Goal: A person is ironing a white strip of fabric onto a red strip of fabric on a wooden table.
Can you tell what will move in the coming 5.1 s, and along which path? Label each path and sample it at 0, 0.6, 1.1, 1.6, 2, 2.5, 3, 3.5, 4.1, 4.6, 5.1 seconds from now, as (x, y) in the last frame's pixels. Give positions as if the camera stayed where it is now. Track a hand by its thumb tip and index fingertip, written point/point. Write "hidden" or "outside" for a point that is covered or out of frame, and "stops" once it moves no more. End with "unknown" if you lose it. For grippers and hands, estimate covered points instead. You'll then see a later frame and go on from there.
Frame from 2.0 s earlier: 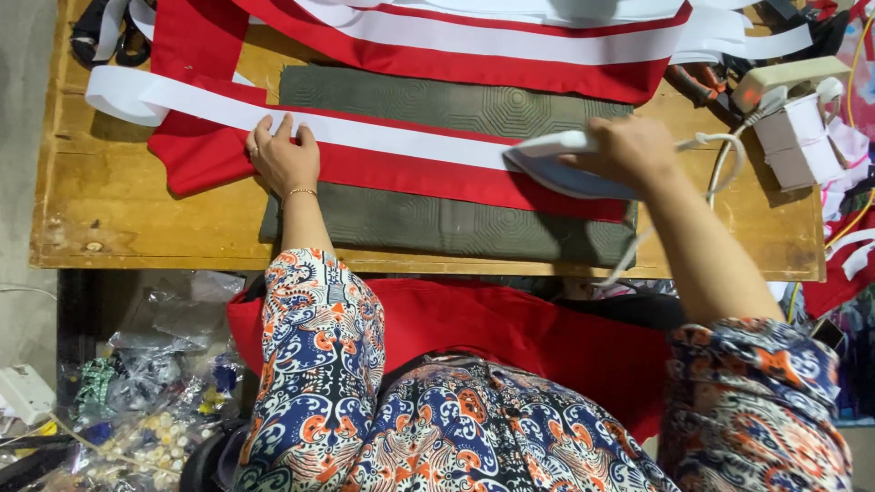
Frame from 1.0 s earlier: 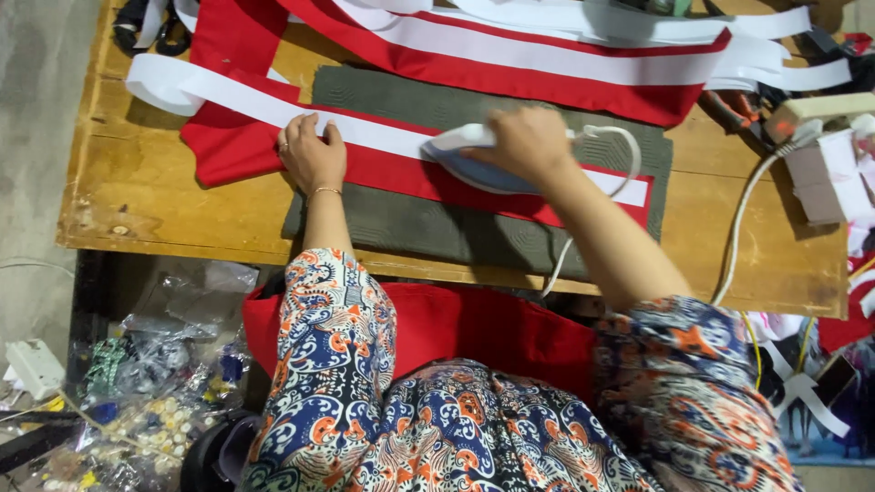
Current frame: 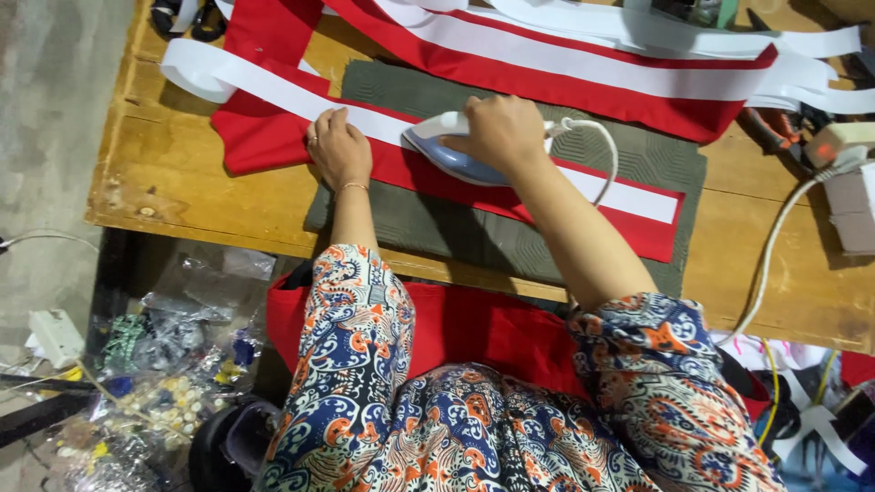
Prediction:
blue and white iron: (465, 149) (613, 192) (605, 191) (444, 141) (574, 183) (619, 196) (420, 143) (481, 171) (426, 155) (472, 174) (486, 171)
left hand: (347, 126)/(347, 113) (375, 118)/(352, 108) (363, 117)/(347, 104) (345, 123)/(338, 105) (374, 118)/(346, 106) (358, 117)/(341, 107) (328, 137)/(314, 109) (341, 119)/(299, 91) (332, 134)/(332, 121) (331, 132)/(330, 119) (338, 130)/(337, 119)
right hand: (449, 147)/(481, 124) (599, 186)/(634, 174) (593, 188)/(632, 174) (418, 138)/(450, 115) (560, 177)/(596, 163) (616, 193)/(652, 179) (401, 142)/(431, 116) (457, 164)/(498, 143) (403, 148)/(437, 124) (455, 165)/(490, 145) (470, 164)/(505, 147)

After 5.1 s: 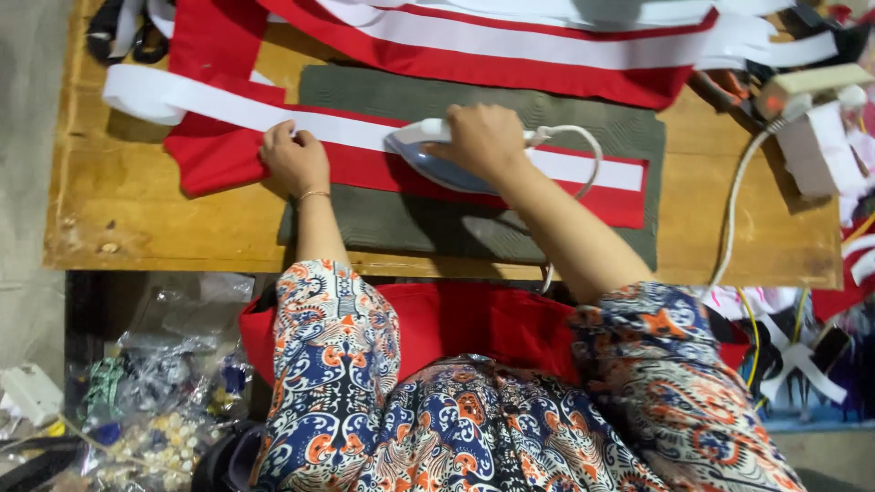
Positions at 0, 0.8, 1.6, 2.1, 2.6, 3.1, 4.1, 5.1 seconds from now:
blue and white iron: (447, 156) (479, 161) (578, 177) (576, 169) (438, 143) (555, 189) (519, 181) (454, 168)
white fabric strip: (369, 135) (369, 135) (369, 135) (369, 135) (369, 135) (326, 161) (232, 181) (342, 163)
left hand: (296, 136)/(293, 125) (301, 126)/(269, 108) (302, 128)/(288, 118) (304, 127)/(288, 118) (308, 133)/(299, 113) (337, 137)/(323, 116) (284, 124)/(270, 123) (309, 126)/(303, 111)
right hand: (431, 152)/(462, 130) (465, 161)/(497, 138) (568, 169)/(608, 157) (576, 169)/(609, 147) (413, 133)/(451, 116) (540, 183)/(587, 169) (501, 173)/(544, 154) (437, 166)/(466, 147)

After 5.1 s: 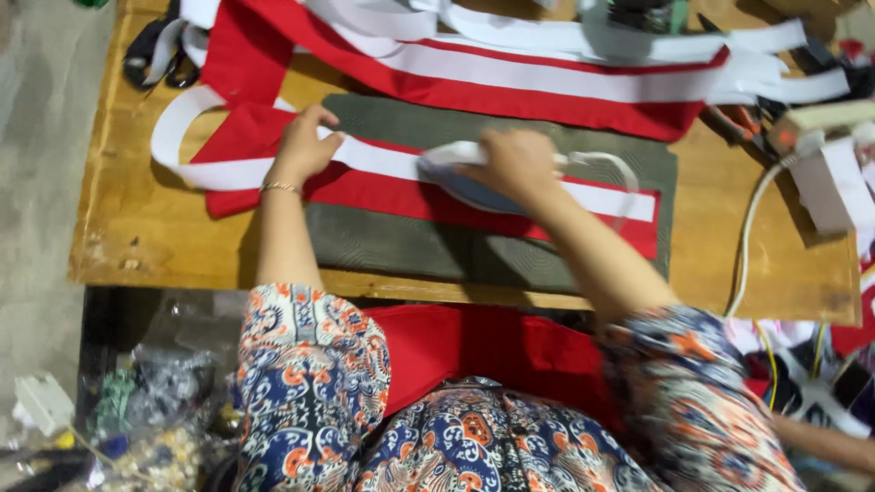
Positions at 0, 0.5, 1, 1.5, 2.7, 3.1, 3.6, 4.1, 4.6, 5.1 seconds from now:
blue and white iron: (479, 175) (606, 195) (539, 182) (420, 166) (490, 181) (450, 163) (589, 190) (520, 189) (479, 170) (619, 190)
white fabric strip: (390, 163) (427, 168) (400, 168) (352, 155) (397, 166) (376, 158) (423, 170) (393, 170) (399, 162) (431, 164)
left hand: (339, 137)/(333, 123) (326, 149)/(327, 134) (343, 144)/(342, 150) (344, 137)/(319, 138) (343, 155)/(344, 148) (345, 150)/(338, 143) (343, 153)/(337, 146) (346, 149)/(342, 148) (352, 143)/(347, 146) (371, 153)/(361, 123)
right hand: (462, 173)/(490, 155) (582, 191)/(624, 180) (528, 185)/(574, 163) (402, 167)/(430, 145) (474, 180)/(511, 153) (429, 165)/(456, 145) (578, 191)/(608, 174) (516, 189)/(548, 168) (456, 166)/(488, 151) (602, 190)/(647, 180)

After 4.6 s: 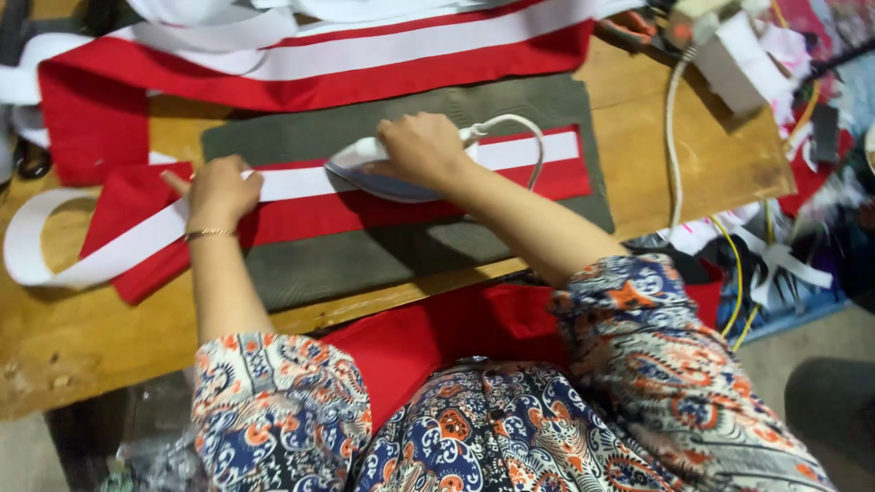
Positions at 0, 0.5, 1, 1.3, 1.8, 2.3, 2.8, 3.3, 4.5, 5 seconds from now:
blue and white iron: (390, 168) (534, 147) (431, 179) (567, 124) (640, 46) (609, 58) (613, 64) stops
red fabric strip: (342, 213) (342, 213) (342, 213) (342, 213) (342, 213) (342, 213) (342, 213) (341, 210) (405, 212) (393, 208)
white fabric strip: (308, 182) (341, 174) (341, 174) (341, 174) (341, 174) (341, 174) (315, 177) (359, 176) (393, 179) (386, 175)
left hand: (255, 174)/(252, 178) (280, 178)/(258, 149) (280, 186)/(263, 164) (303, 181)/(272, 161) (303, 169)/(293, 165) (301, 172)/(298, 162) (308, 172)/(308, 143) (348, 176)/(351, 142) (268, 202)/(264, 194) (228, 207)/(227, 194)
right hand: (366, 169)/(395, 144) (519, 151)/(559, 128) (414, 183)/(438, 156) (550, 108)/(588, 98) (629, 83)/(660, 57) (594, 94)/(614, 85) (460, 140)/(458, 124) (462, 149)/(465, 142) (578, 138)/(574, 128) (578, 140)/(571, 125)

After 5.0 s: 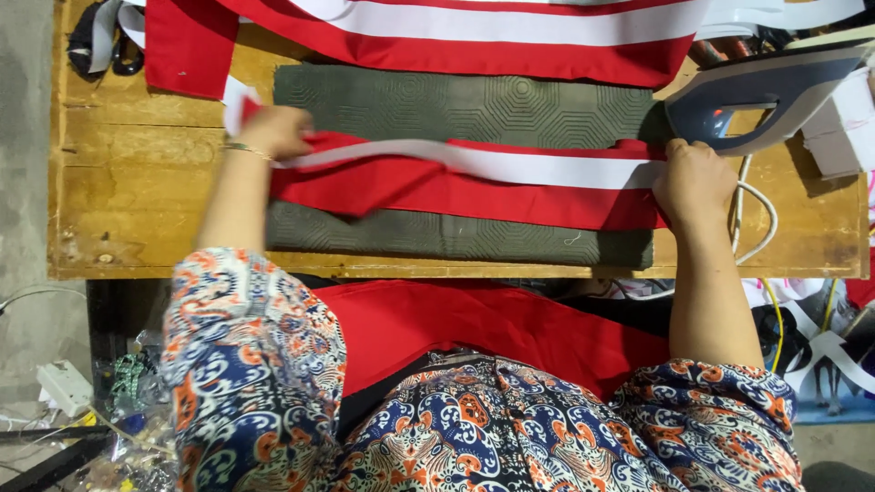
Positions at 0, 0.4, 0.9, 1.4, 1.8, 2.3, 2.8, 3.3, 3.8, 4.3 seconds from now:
red fabric strip: (458, 195) (411, 185) (390, 180) (397, 176) (409, 183) stops
white fabric strip: (462, 161) (415, 151) (393, 144) (396, 141) (427, 146) (433, 142) (418, 146) stops
left hand: (305, 153)/(307, 140) (213, 131)/(198, 103) (480, 193)/(481, 154) (467, 175)/(467, 142) (425, 160)/(420, 125) (428, 155)/(417, 129) (376, 140)/(358, 129) (362, 149)/(351, 139) (389, 141)/(393, 130) (561, 207)/(557, 167)
right hand: (675, 177)/(672, 159) (633, 156)/(634, 139) (587, 173)/(593, 147) (629, 160)/(628, 149) (579, 182)/(569, 175) (560, 171)/(569, 174) (561, 165)/(572, 175) (566, 173)/(568, 165) (531, 200)/(571, 160) (748, 140)/(788, 149)

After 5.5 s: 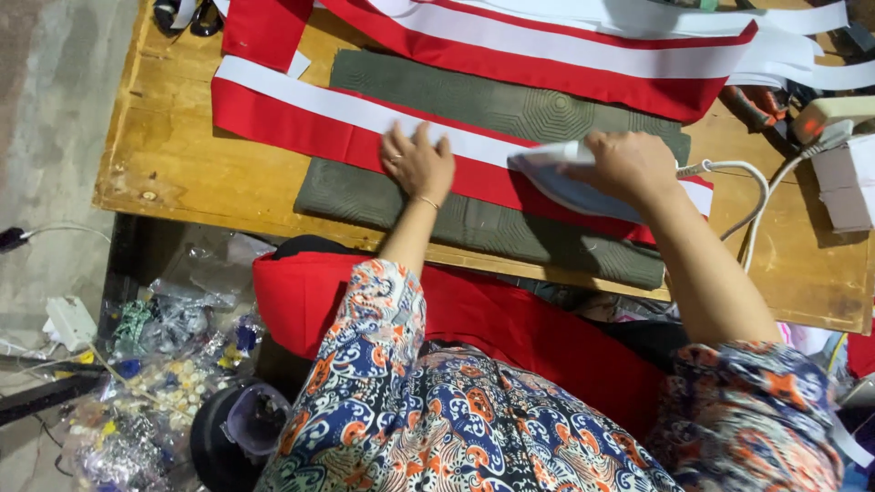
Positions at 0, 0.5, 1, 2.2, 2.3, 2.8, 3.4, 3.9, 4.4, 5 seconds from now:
blue and white iron: (581, 179) (490, 156) (566, 166) (506, 150) (503, 152) (499, 156) (549, 175) (492, 161) (561, 168) (520, 161)
white fabric strip: (462, 142) (462, 142) (446, 134) (423, 131) (422, 131) (422, 133) (437, 139) (432, 136) (451, 142) (443, 140)
left hand: (445, 142)/(425, 124) (366, 114)/(341, 93) (343, 96)/(325, 88) (290, 108)/(280, 95) (282, 106)/(263, 92) (280, 100)/(271, 90) (342, 116)/(335, 108) (345, 114)/(335, 107) (347, 114)/(341, 107) (356, 118)/(348, 107)
right hand: (565, 174)/(600, 154) (463, 151)/(501, 130) (539, 154)/(584, 142) (484, 139)/(523, 122) (482, 143)/(520, 124) (478, 148)/(518, 129) (528, 170)/(572, 154) (472, 156)/(511, 130) (541, 159)/(586, 145) (495, 158)/(525, 136)

